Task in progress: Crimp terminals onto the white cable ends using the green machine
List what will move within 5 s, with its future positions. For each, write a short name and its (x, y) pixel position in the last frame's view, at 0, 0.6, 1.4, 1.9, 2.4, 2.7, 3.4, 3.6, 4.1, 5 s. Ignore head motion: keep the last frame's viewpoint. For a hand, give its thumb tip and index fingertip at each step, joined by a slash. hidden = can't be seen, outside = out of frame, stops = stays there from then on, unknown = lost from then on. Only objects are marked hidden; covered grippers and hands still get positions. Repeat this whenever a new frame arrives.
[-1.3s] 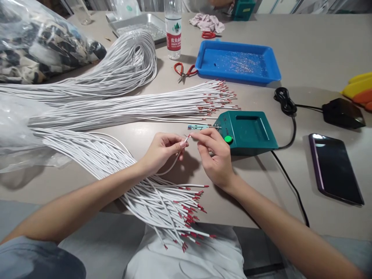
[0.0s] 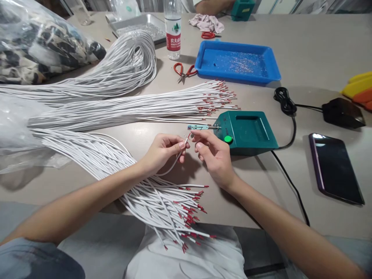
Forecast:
white cable with red tip: (171, 168) (171, 168) (173, 168) (171, 168) (170, 171) (172, 174) (169, 172) (169, 173) (184, 150) (169, 165)
left hand: (190, 144)/(189, 149) (192, 146)/(187, 151) (193, 150)/(191, 153) (192, 148)/(188, 153) (195, 151)/(188, 155) (190, 160)/(186, 164) (189, 147)/(187, 151) (189, 149)/(187, 153) (183, 151)/(187, 153) (184, 138)/(185, 129)
right hand: (197, 143)/(190, 133) (197, 140)/(192, 137) (193, 144)/(191, 139) (192, 146)/(193, 151) (195, 148)/(192, 151) (195, 155)/(199, 165) (197, 146)/(188, 136) (196, 147)/(188, 145) (187, 155)/(195, 164) (203, 133)/(206, 133)

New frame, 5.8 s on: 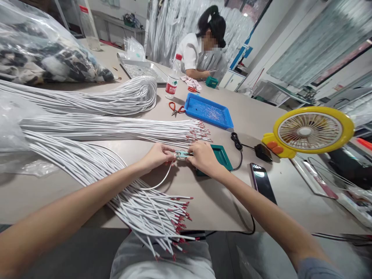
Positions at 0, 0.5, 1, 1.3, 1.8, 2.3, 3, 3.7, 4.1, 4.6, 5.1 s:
white cable with red tip: hidden hidden hidden hidden hidden (145, 140) (198, 189) (174, 180) stops
left hand: (179, 158)/(178, 153) (178, 157)/(176, 151) (178, 153)/(179, 147) (195, 172)/(200, 172) (224, 218)/(209, 215) (141, 133)/(142, 137) (198, 191)/(193, 194) (188, 164)/(183, 165) (186, 165)/(179, 166) (186, 164)/(180, 166) (186, 168)/(180, 168)
right hand: (188, 157)/(189, 157) (192, 145)/(191, 147) (184, 167)/(177, 166) (182, 171)/(177, 174) (181, 171)/(174, 171) (182, 168)/(174, 169) (180, 171)/(173, 171) (184, 161)/(180, 159) (183, 164)/(184, 153) (183, 164)/(181, 160) (183, 163)/(182, 164)

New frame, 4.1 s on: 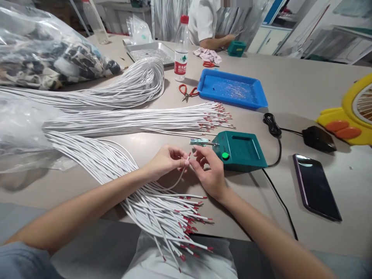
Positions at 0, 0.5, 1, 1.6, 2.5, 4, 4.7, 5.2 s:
right hand: (191, 161)/(192, 148) (192, 161)/(189, 156) (191, 160)/(190, 161) (190, 162)/(191, 168) (193, 158)/(188, 152) (193, 157)/(195, 162) (197, 159)/(190, 149) (199, 155)/(192, 152)

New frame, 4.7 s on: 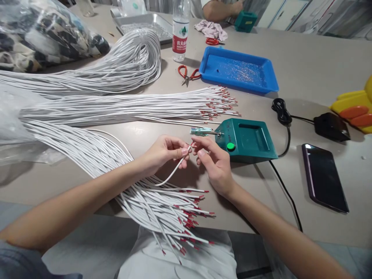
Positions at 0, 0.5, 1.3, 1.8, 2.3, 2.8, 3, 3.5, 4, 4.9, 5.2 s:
white cable with red tip: (173, 173) (172, 173) (174, 176) (189, 156) (171, 174) (190, 159) (167, 172) (170, 169) (170, 168) (183, 178) (183, 178)
left hand: (194, 152)/(188, 154) (192, 151)/(189, 153) (194, 155)/(190, 157) (185, 158)/(186, 161) (188, 153)/(185, 157) (188, 165)/(186, 166) (184, 150)/(185, 152) (183, 144)/(188, 138) (185, 145)/(186, 139) (183, 144)/(184, 147) (181, 141)/(183, 146)
right hand: (199, 151)/(192, 140) (202, 146)/(194, 143) (195, 152)/(191, 154) (190, 160)/(196, 165) (195, 154)/(185, 142) (189, 157)/(192, 165) (196, 154)/(193, 156) (204, 137)/(209, 133) (202, 142)/(206, 142) (215, 128)/(208, 125) (187, 191)/(174, 188)

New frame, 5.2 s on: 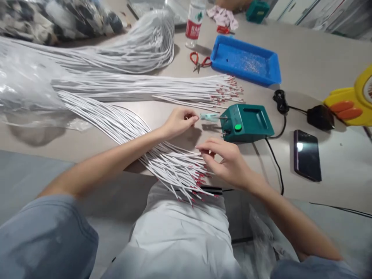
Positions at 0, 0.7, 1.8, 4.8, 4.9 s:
white cable with red tip: (189, 153) (205, 149) (188, 139) hidden hidden
left hand: (200, 119)/(200, 124) (210, 145)/(206, 147) (208, 118)/(203, 119) (181, 107)/(185, 107) (173, 98)/(173, 99)
right hand: (208, 152)/(197, 151) (212, 151)/(209, 154) (227, 112)/(219, 107) (203, 134)/(196, 133) (204, 134)/(197, 133)

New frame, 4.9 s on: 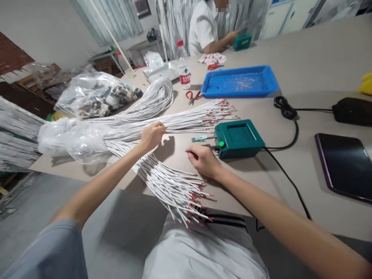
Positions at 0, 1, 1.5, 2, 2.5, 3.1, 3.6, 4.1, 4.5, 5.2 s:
white cable with red tip: (169, 132) (170, 151) (171, 163) (180, 159) stops

